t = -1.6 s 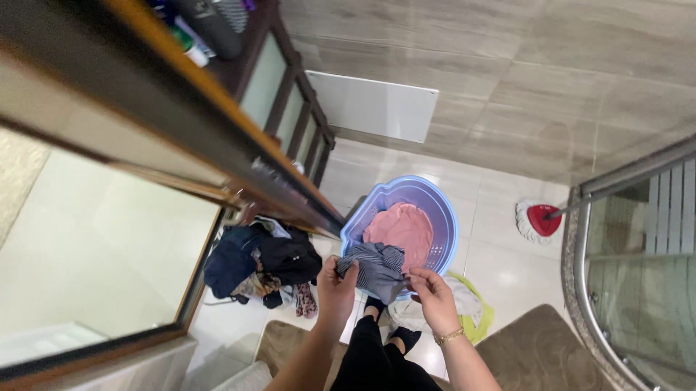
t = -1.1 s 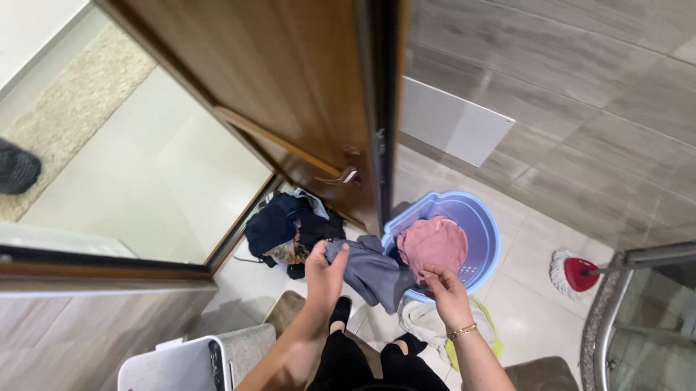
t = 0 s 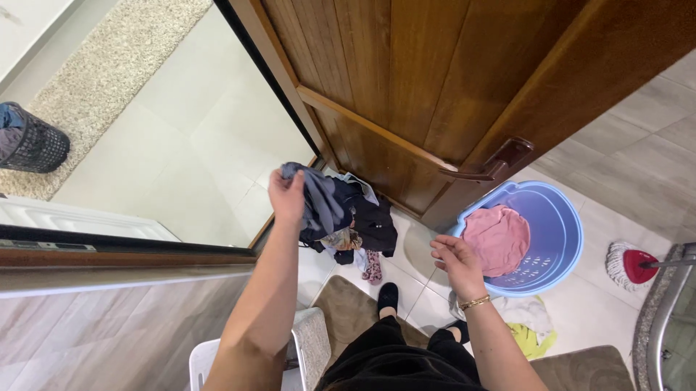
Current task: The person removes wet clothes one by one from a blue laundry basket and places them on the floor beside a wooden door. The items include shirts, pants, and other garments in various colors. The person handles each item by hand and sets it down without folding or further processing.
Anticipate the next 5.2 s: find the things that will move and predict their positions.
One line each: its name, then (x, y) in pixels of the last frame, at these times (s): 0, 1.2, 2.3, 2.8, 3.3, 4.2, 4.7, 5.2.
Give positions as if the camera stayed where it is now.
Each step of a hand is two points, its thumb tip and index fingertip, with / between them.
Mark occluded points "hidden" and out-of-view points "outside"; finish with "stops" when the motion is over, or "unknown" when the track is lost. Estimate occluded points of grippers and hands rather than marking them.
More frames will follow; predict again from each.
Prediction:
gray striped garment: (316, 199) (371, 225) stops
salmon pink garment: (497, 239) (497, 239) (497, 239) (497, 239) (497, 239) (502, 248) (512, 245) (523, 247)
left hand: (303, 172)/(295, 174) (382, 240)/(381, 234) (512, 295)/(507, 288) (516, 272)/(509, 269) (497, 257)/(492, 255) (494, 246)/(487, 245) (509, 247)/(502, 250) (526, 256)/(517, 260)
right hand: (438, 246)/(439, 238) (465, 264)/(464, 255) (588, 330)/(583, 319) (572, 316)/(570, 306) (556, 294)/(554, 287) (538, 293)/(533, 288) (553, 294)/(547, 287) (569, 297)/(561, 290)

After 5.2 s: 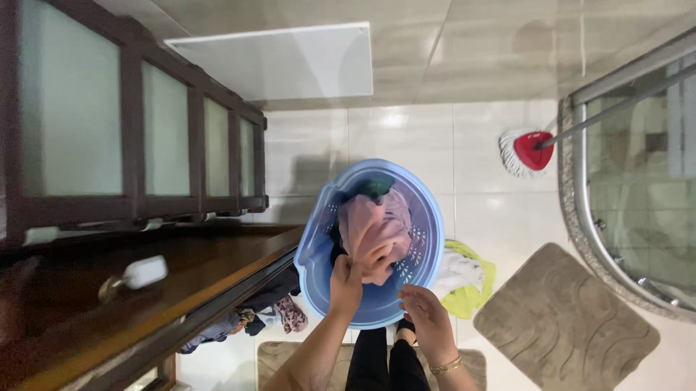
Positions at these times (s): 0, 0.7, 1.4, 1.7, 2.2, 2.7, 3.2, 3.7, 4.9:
salmon pink garment: (370, 235) (345, 300) (252, 337) (197, 347) (129, 339) (128, 306) (175, 310) stops
left hand: (356, 263)/(349, 273) (291, 337)/(294, 341) outside outside outside (14, 385)/outside outside (167, 369)/(169, 363) (348, 306)/(348, 300)
right hand: (407, 298)/(401, 290) (397, 326)/(391, 316) (304, 337)/(301, 326) (250, 340)/(250, 325) (211, 350)/(211, 333) (192, 370)/(198, 351) (203, 368)/(206, 351) (256, 354)/(254, 339) (412, 328)/(408, 313)

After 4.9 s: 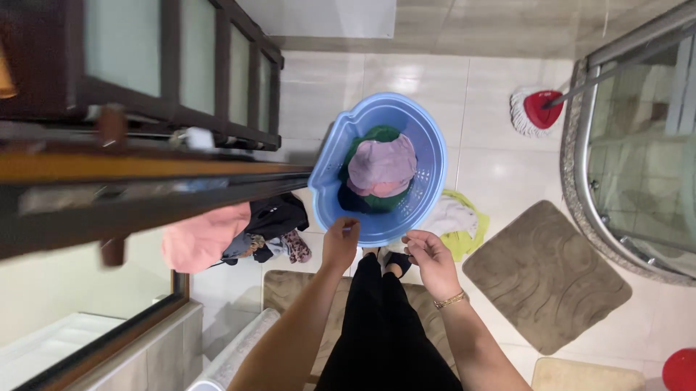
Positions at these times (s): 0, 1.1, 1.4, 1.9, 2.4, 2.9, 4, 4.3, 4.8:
lilac and pink garment: (382, 166) (380, 174) (382, 176) (385, 174) (384, 184) (372, 195) (291, 225) (235, 224) (151, 224)
left hand: (356, 225)/(355, 223) (365, 189)/(353, 185) (371, 186)/(352, 178) (370, 186)/(368, 187) (371, 195)/(368, 196) (357, 212)/(350, 216) (203, 280)/(200, 282) (119, 282)/(116, 287) (1, 282)/outside
right hand: (411, 244)/(408, 233) (393, 203)/(392, 197) (392, 202)/(390, 198) (398, 204)/(394, 200) (404, 208)/(400, 204) (401, 225)/(399, 218) (317, 235)/(314, 229) (274, 235)/(273, 226) (237, 245)/(238, 232)

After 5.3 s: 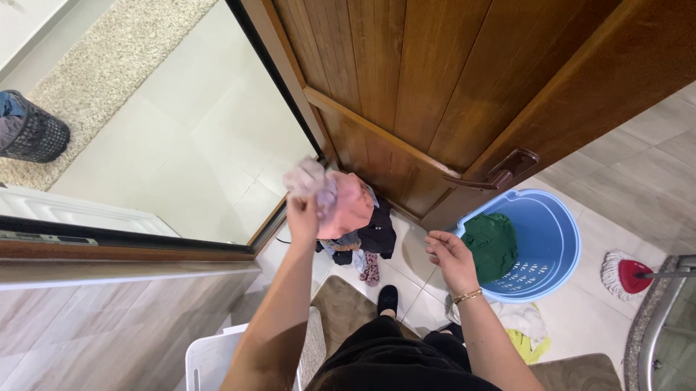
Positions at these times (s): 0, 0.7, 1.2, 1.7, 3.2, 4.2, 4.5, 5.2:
lilac and pink garment: (311, 185) (332, 206) stops
green garment: (489, 245) (489, 245) (489, 245) (489, 245) (484, 255) (499, 250) (512, 249) (549, 256)
left hand: (312, 196)/(313, 205) (401, 239)/(397, 237) (468, 276)/(466, 273) (509, 303)/(505, 299) (491, 265)/(470, 248) (501, 264)/(500, 266) (515, 262)/(506, 266) (572, 273)/(568, 272)
right hand: (433, 242)/(432, 234) (474, 260)/(471, 252) (539, 306)/(537, 296) (578, 340)/(574, 329) (531, 289)/(525, 284) (545, 293)/(537, 287) (558, 294)/(548, 289) (560, 305)/(563, 295)

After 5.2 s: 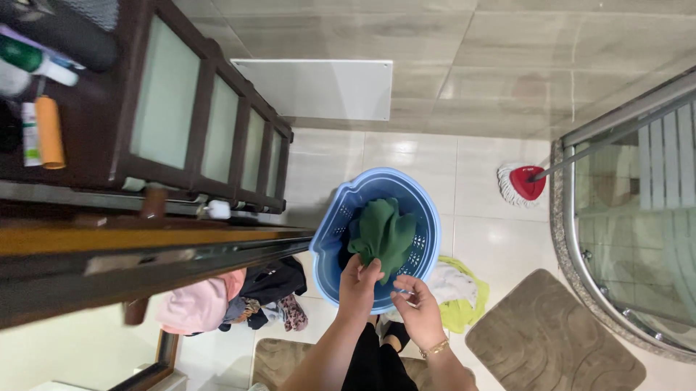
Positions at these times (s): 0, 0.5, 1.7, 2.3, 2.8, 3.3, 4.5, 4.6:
green garment: (383, 237) (369, 271) (203, 302) (192, 301) (171, 345) (108, 357) (198, 303) (198, 303)
left hand: (376, 262)/(380, 259) (340, 320)/(353, 309) outside (95, 389)/(75, 358) outside/(103, 390) outside (227, 331)/(228, 319) (246, 329)/(246, 316)
right hand: (394, 293)/(398, 279) (375, 309)/(411, 258) (236, 322)/(227, 310) (181, 319)/(172, 311) outside (136, 368)/(128, 359) (267, 332)/(263, 319) (284, 332)/(279, 320)

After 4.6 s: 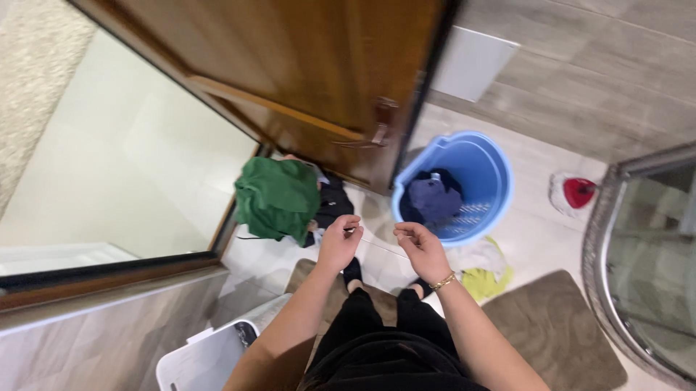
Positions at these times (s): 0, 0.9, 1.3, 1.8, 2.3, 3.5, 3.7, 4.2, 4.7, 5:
dark blue-purple garment: (433, 200) (433, 200) (433, 200) (433, 200) (432, 214) (446, 207) (445, 211) (437, 218) (391, 224) (356, 225)
left hand: (361, 229)/(359, 220) (447, 239)/(442, 233) (435, 230)/(431, 227) (423, 220)/(411, 216) (423, 218)/(406, 219) (435, 215)/(432, 213) (438, 215)/(432, 212) (429, 212)/(422, 215) (379, 219)/(371, 229) (335, 219)/(332, 221)
right hand: (400, 238)/(396, 227) (479, 265)/(478, 254) (472, 243)/(471, 235) (460, 234)/(457, 228) (454, 235)/(451, 229) (470, 233)/(466, 227) (470, 240)/(467, 232) (455, 247)/(451, 238) (437, 234)/(433, 226) (414, 233)/(410, 222)

